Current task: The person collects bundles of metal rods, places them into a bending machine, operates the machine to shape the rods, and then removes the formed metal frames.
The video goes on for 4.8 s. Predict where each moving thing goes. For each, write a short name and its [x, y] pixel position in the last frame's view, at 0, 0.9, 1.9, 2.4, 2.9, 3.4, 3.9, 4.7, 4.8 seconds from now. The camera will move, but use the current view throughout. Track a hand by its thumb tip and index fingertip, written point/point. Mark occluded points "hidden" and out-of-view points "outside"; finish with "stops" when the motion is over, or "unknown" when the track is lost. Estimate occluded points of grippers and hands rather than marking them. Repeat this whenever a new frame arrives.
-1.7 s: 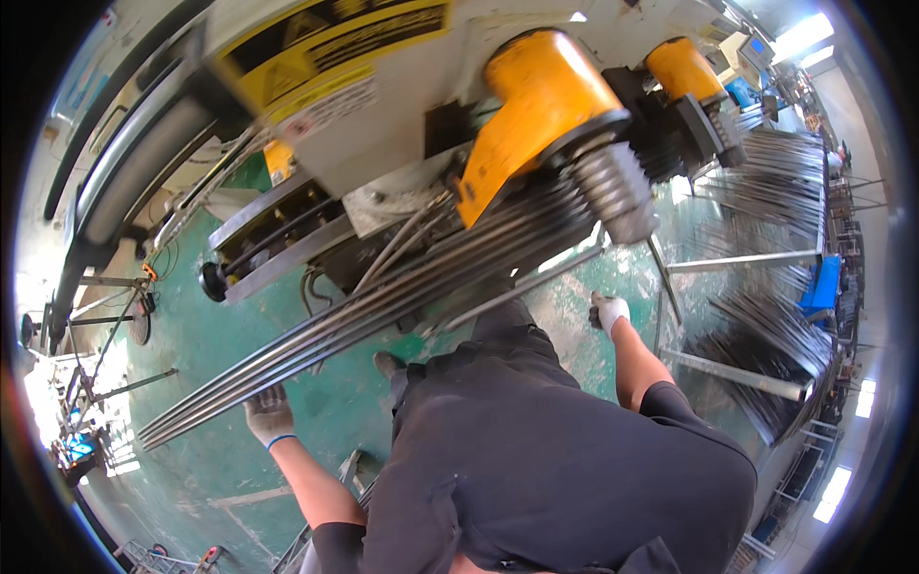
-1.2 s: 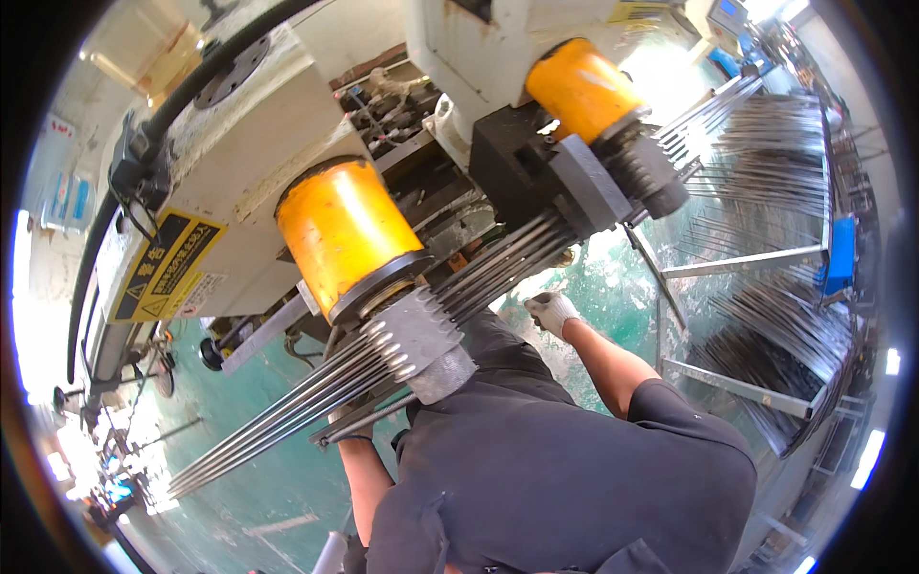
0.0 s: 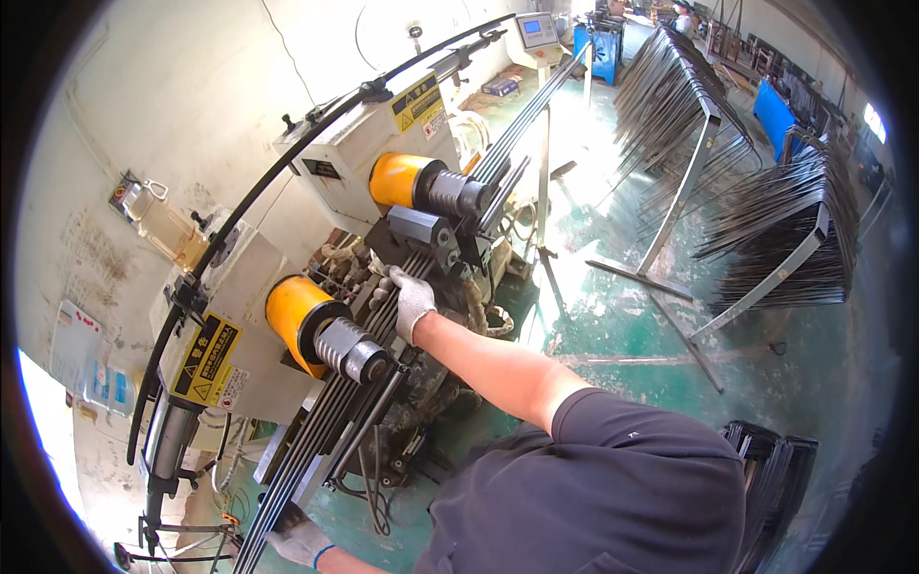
bundle of dark metal rods: [402, 287] [392, 306] [403, 278] [403, 278] [405, 280] [399, 294] [416, 285] [428, 296] [463, 289]
left hand: [259, 529]/[262, 505] [112, 352]/[104, 339] [184, 219]/[173, 194] [184, 221]/[170, 209] [181, 225]/[169, 211] [138, 268]/[139, 255] [131, 287]/[127, 274] [124, 369]/[118, 328] [141, 429]/[125, 377]
right hand: [395, 267]/[390, 270] [382, 277]/[374, 288] [364, 279]/[356, 296] [368, 278]/[360, 293] [374, 281]/[366, 294] [387, 294]/[378, 299] [391, 306]/[386, 306] [405, 317]/[401, 318] [435, 321]/[432, 322]

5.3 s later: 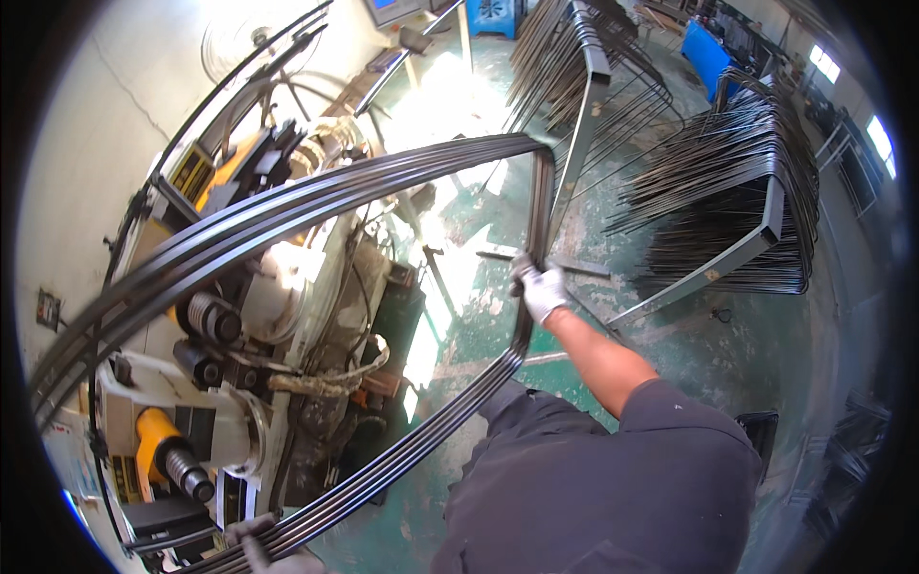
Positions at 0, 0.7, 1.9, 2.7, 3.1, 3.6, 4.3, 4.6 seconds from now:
bundle of dark metal rods: [534, 261] [629, 78] hidden hidden hidden hidden hidden hidden
left hand: [251, 535]/[250, 521] [523, 297]/[514, 296] outside outside outside outside outside outside
right hand: [518, 257]/[515, 267] [629, 80]/[636, 82] [456, 465]/[442, 456] outside outside outside outside outside/[468, 572]

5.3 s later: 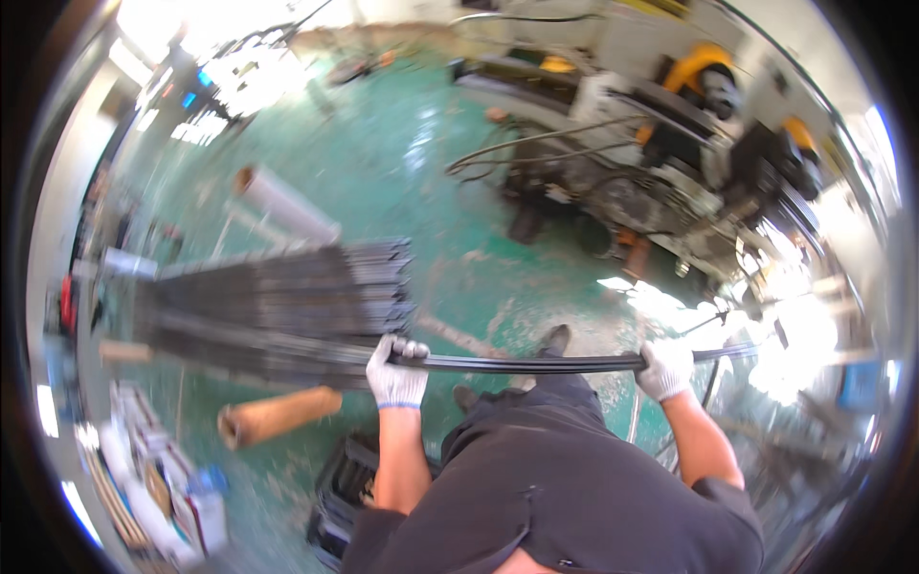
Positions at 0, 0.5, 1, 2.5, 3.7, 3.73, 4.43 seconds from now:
bundle of dark metal rods: [445, 363] [651, 248] [683, 169] [724, 150] [723, 143] [725, 142] [700, 134]
left hand: [390, 335]/[392, 344] [446, 147]/[457, 144] [537, 66]/[543, 64] [525, 52]/[537, 56] [554, 61]/[564, 63] [553, 59]/[564, 61] [564, 61]/[575, 66]
right hand: [640, 357]/[652, 361] [752, 291]/[754, 288] [731, 222]/[727, 215] [749, 162]/[749, 174] [755, 162]/[751, 167] [758, 163]/[754, 168] [755, 172]/[749, 171]

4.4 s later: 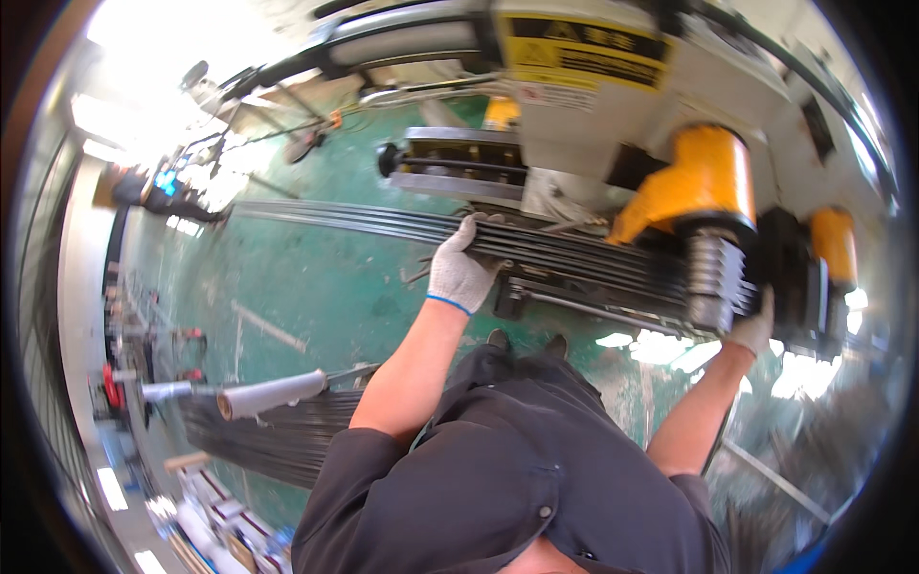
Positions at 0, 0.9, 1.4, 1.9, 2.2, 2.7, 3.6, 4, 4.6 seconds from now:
bundle of dark metal rods: [682, 280] [622, 264] [621, 267] [660, 276] [719, 300] [715, 329] [736, 274] [738, 279] [744, 276]
left hand: [464, 217]/[483, 214] [238, 211]/[244, 207] [244, 210]/[253, 203] [248, 209]/[262, 205] [237, 220]/[254, 209] [423, 270]/[440, 268] [494, 269]/[506, 282] [383, 234]/[415, 231] [321, 119]/[341, 109]
right hand: [766, 286]/[759, 276] [667, 428]/[655, 427] [649, 389]/[640, 389] [621, 407]/[618, 412] [642, 389]/[636, 394] [678, 372]/[673, 379] [751, 270]/[749, 258] [766, 259]/[759, 257] [753, 251]/[745, 249]

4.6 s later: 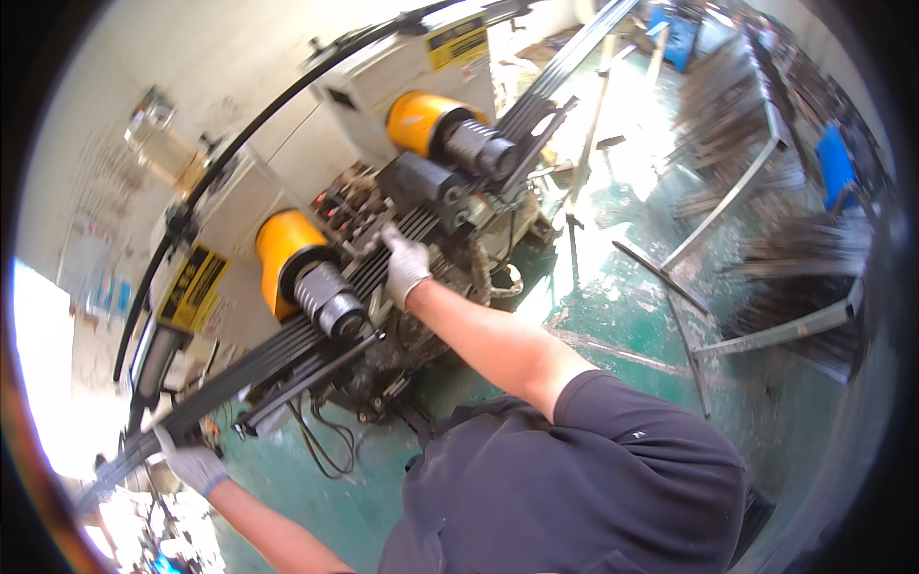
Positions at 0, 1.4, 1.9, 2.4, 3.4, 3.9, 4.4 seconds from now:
bundle of dark metal rods: [398, 244] [392, 244] [397, 241] [396, 242] [410, 244] [412, 246] [481, 252]
left hand: [155, 427]/[162, 416] [184, 156]/[179, 171] [160, 141]/[163, 148] [160, 162]/[152, 152] [130, 231]/[131, 220] [131, 226]/[132, 223] [137, 383]/[131, 356]
right hand: [385, 226]/[379, 234] [389, 228]/[388, 230] [387, 231]/[386, 230] [386, 235]/[384, 231] [392, 256]/[392, 253] [389, 257]/[390, 253] [437, 287]/[436, 285]

